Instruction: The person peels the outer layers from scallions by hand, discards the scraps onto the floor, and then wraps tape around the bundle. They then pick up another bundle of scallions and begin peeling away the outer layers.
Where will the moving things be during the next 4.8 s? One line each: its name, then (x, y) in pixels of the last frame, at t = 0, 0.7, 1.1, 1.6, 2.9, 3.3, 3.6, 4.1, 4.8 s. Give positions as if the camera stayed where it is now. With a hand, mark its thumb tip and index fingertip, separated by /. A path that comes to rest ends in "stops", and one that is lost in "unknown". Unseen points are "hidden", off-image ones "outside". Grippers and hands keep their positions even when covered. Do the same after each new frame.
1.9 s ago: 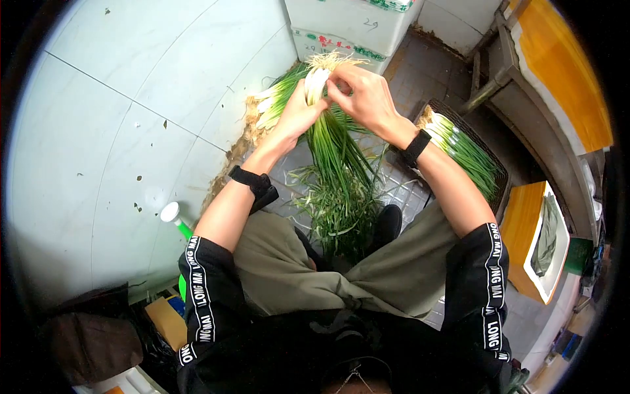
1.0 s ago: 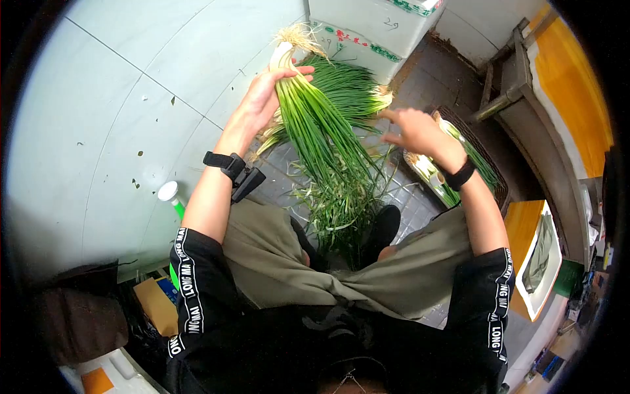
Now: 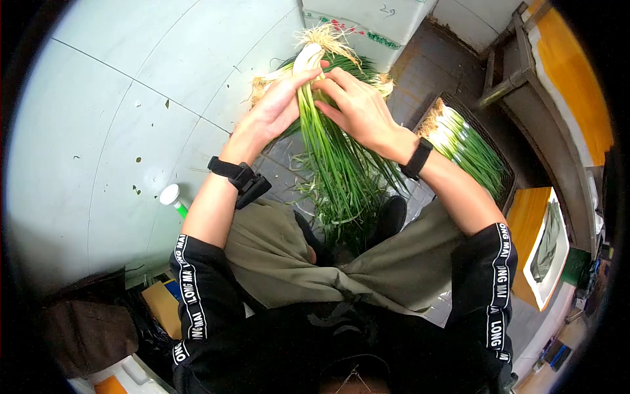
bunch of scallions: (320, 118) (328, 115) (331, 119) (329, 115) (330, 115) (328, 121) (309, 106) (312, 116) (308, 104)
left hand: (319, 67)/(328, 61) (324, 68)/(331, 64) (330, 77)/(336, 67) (329, 75)/(330, 62) (329, 80)/(325, 65) (328, 86)/(326, 73) (300, 68)/(302, 60) (308, 77)/(310, 68) (301, 68)/(300, 61)
right hand: (322, 101)/(319, 84) (354, 61)/(358, 56) (381, 43)/(383, 42) (336, 80)/(352, 63) (332, 68)/(336, 59) (359, 46)/(366, 45) (383, 85)/(387, 83) (344, 91)/(346, 86) (372, 111)/(375, 103)

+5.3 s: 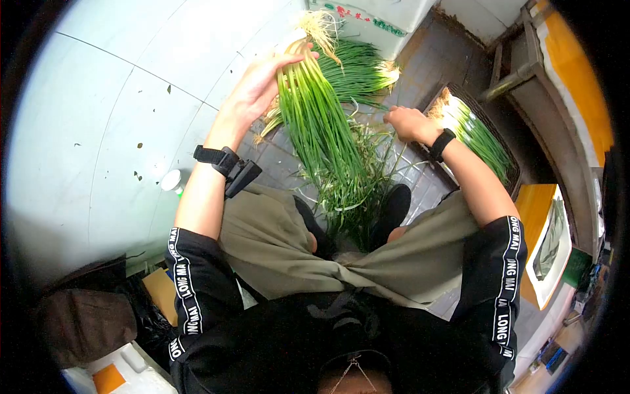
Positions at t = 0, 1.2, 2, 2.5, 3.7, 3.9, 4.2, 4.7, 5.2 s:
bunch of scallions: (308, 94) (315, 91) (291, 96) (292, 110) (298, 101) (308, 95) (328, 90) (330, 89) (320, 87)
left hand: (301, 53)/(311, 46) (309, 52)/(316, 46) (277, 59)/(283, 52) (272, 56)/(276, 57) (283, 52)/(292, 47) (296, 51)/(307, 39) (329, 51)/(318, 44) (340, 59)/(344, 61) (317, 47)/(313, 44)
right hand: (398, 125)/(390, 118) (343, 110)/(346, 105) (381, 129)/(383, 124) (381, 156)/(391, 160) (389, 118)/(389, 113) (376, 94)/(374, 89) (319, 120)/(329, 79) (337, 89)/(338, 74) (329, 87)/(331, 68)

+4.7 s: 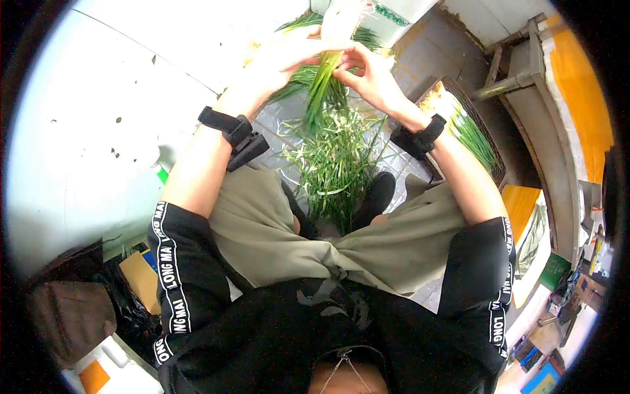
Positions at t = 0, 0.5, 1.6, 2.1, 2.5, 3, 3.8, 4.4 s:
bunch of scallions: (328, 67) (317, 65) (315, 69) (316, 70) (309, 68) stops
left hand: (346, 36)/(347, 40) (320, 23)/(315, 21) (308, 25)/(315, 25) (308, 24)/(314, 25) (298, 21)/(305, 21) stops
right hand: (335, 69)/(337, 53) (327, 65)/(330, 47) (344, 86)/(338, 80) (342, 93)/(342, 90) (370, 96)/(372, 93) (357, 109)/(361, 104) (334, 92)/(337, 83) (337, 88)/(337, 88)

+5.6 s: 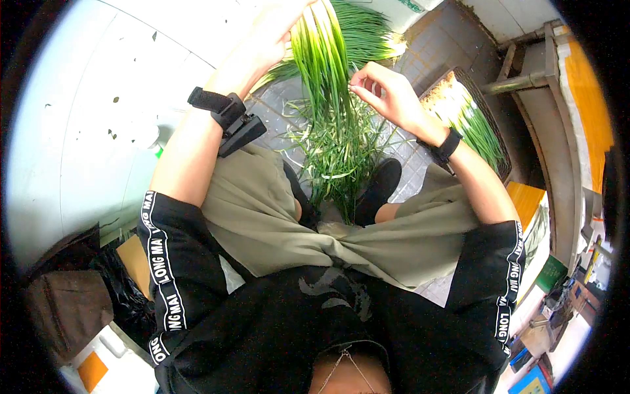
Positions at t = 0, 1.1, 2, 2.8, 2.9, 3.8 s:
bunch of scallions: (319, 47) (304, 45) (308, 49) (341, 65) (343, 64) (343, 59)
left hand: outside outside outside (324, 23)/(333, 4) (320, 26)/(332, 3) (339, 9)/(347, 10)
right hand: (355, 86)/(358, 81) (392, 117)/(389, 111) (360, 74)/(362, 69) (351, 61)/(354, 33) (354, 55)/(356, 35) (354, 45)/(361, 22)

